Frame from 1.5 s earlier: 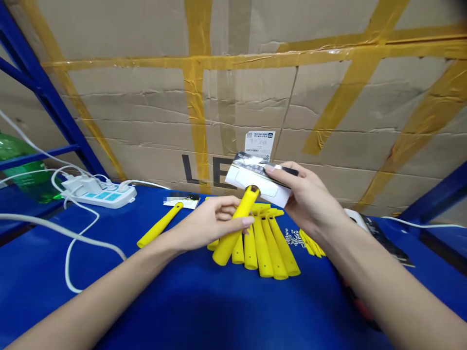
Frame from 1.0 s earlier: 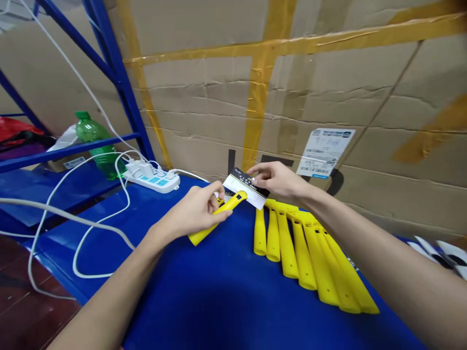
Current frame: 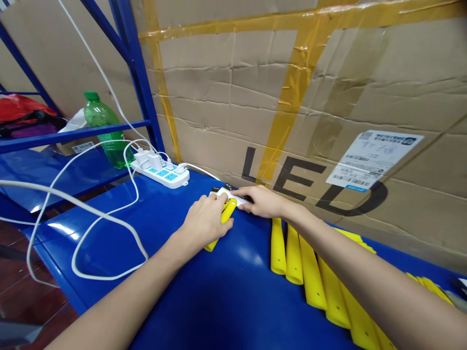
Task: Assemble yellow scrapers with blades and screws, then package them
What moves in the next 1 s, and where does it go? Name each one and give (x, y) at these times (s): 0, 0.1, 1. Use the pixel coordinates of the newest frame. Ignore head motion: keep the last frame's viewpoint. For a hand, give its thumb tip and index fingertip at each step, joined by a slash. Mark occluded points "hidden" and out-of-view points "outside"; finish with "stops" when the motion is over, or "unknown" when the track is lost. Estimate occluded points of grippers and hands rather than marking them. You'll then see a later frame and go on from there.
yellow scraper with card sleeve: (228, 211) (225, 207) (208, 199)
left hand: (231, 218)/(225, 204) (228, 213)/(224, 202) (210, 204)/(206, 193)
right hand: (240, 207)/(228, 194) (236, 204)/(223, 191) (228, 203)/(222, 195)

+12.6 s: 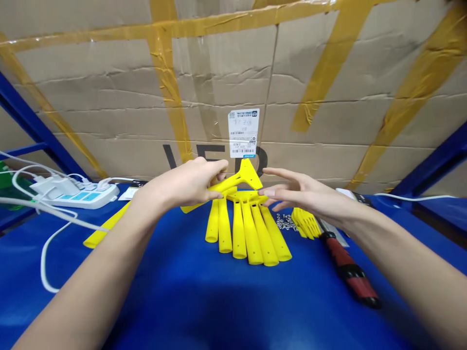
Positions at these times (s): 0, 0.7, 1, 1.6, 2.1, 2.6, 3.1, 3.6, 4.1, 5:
yellow scraper handle: (217, 189) (248, 202) (250, 206) (255, 211) (255, 210) (252, 205) (251, 202) stops
metal scraper blade: hidden hidden hidden hidden hidden (322, 196) (299, 206) stops
left hand: (221, 193)/(219, 183) (280, 208)/(284, 196) (277, 212)/(283, 200) (286, 216)/(288, 205) (284, 216)/(288, 204) (276, 212)/(277, 201) (271, 210)/(273, 203) (271, 208)/(272, 201) (282, 207)/(273, 203) (281, 208)/(273, 205)
right hand: (264, 192)/(260, 170) (331, 216)/(323, 211) (341, 217)/(325, 211) (347, 224)/(332, 219) (341, 226)/(334, 223) (327, 207)/(324, 201) (293, 207)/(299, 206) (293, 202)/(294, 199) (293, 202)/(293, 202) (321, 216)/(314, 208)

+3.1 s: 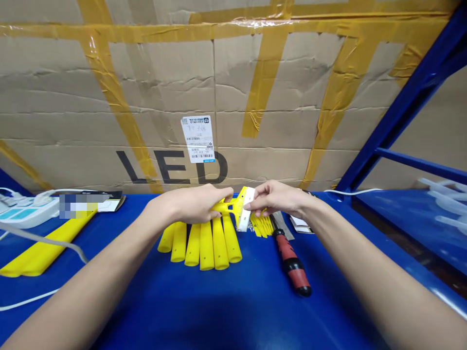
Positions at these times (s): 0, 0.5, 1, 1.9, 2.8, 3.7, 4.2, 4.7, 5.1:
yellow clamp plate: hidden hidden hidden (269, 216) (274, 214) (274, 210) (272, 206) (271, 202) (255, 201)
left hand: (220, 215)/(225, 207) (220, 213)/(222, 206) (229, 211)/(223, 208) (229, 212)/(224, 210) stops
right hand: (240, 211)/(248, 209) (240, 206)/(242, 203) (239, 206)/(242, 205) (271, 216)/(266, 209) (275, 211)/(268, 202) (271, 201)/(264, 194) (273, 212)/(267, 198) (270, 209)/(263, 191) (251, 199)/(258, 194)

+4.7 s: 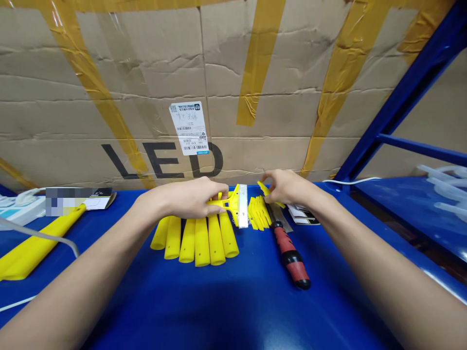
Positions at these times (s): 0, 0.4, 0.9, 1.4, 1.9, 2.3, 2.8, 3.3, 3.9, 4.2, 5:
yellow scraper handle: (212, 203) (211, 204) (209, 199) (209, 197) (208, 196) (208, 196) (208, 194) (202, 194) (203, 196) (202, 195) (199, 199)
metal scraper blade: (243, 205) (241, 205) (241, 213) (242, 198) (241, 195) (242, 194) (241, 194) (228, 196) (229, 199) (227, 199) (227, 208)
yellow clamp plate: (269, 193) (252, 193) (239, 198) (238, 196) (235, 193) (235, 193) (234, 194) (222, 195) (222, 198) (221, 198) (221, 206)
small silver screw: hidden hidden hidden hidden hidden hidden hidden hidden hidden (237, 205) (224, 192)
left hand: (225, 210)/(223, 204) (223, 208)/(219, 205) (223, 204)/(217, 202) (224, 202)/(217, 199) (221, 200)/(218, 197) (226, 200)/(217, 197) (231, 197)/(211, 201) (221, 196)/(201, 201) (221, 200)/(206, 204) (220, 200)/(203, 205) (218, 205)/(205, 210)
right hand: (267, 202)/(260, 183) (247, 191)/(255, 186) (230, 195)/(241, 198) (231, 191)/(247, 194) (231, 194)/(242, 193) (230, 196)/(239, 198) (235, 198)/(239, 196) (251, 208)/(244, 209) (250, 209)/(242, 207) (244, 207)/(238, 204) (232, 190)/(238, 197)

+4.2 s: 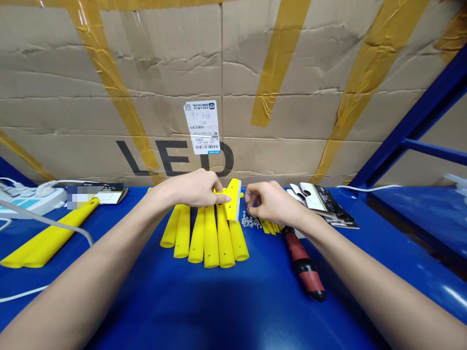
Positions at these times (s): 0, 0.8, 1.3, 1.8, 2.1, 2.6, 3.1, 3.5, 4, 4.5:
yellow scraper handle: (213, 195) (210, 199) (204, 197) (203, 199) (203, 200) (204, 199) (198, 199) (213, 195) (222, 196) (227, 198)
metal scraper blade: (239, 200) (238, 210) (237, 202) (234, 205) (233, 205) (234, 208) (238, 203) (242, 198) (257, 193) (260, 194)
yellow clamp plate: (232, 199) (232, 207) (230, 199) (227, 203) (227, 203) (228, 200) (224, 194) (236, 197) (250, 192) (254, 193)
small silver screw: (247, 207) (235, 193) (231, 186) (229, 190) (229, 191) (230, 188) (225, 185) (240, 184) (250, 180) hidden
small silver screw: hidden hidden hidden hidden (242, 215) (230, 202) (224, 207) (234, 208) (248, 205) hidden
left hand: (231, 200)/(213, 205) (229, 206)/(216, 210) (228, 202)/(213, 211) (225, 207)/(204, 209) (225, 208)/(205, 210) (226, 205)/(211, 208) (220, 198)/(205, 206) (232, 203)/(221, 205) (217, 198)/(250, 201) (224, 200)/(257, 203)
right hand: (254, 210)/(249, 206) (244, 191)/(250, 199) (241, 202)/(238, 204) (249, 203)/(250, 202) (248, 216)/(249, 214) (237, 200)/(242, 206) (233, 211)/(234, 219) (231, 197)/(233, 203) (246, 195)/(250, 198) (249, 194)/(256, 198)

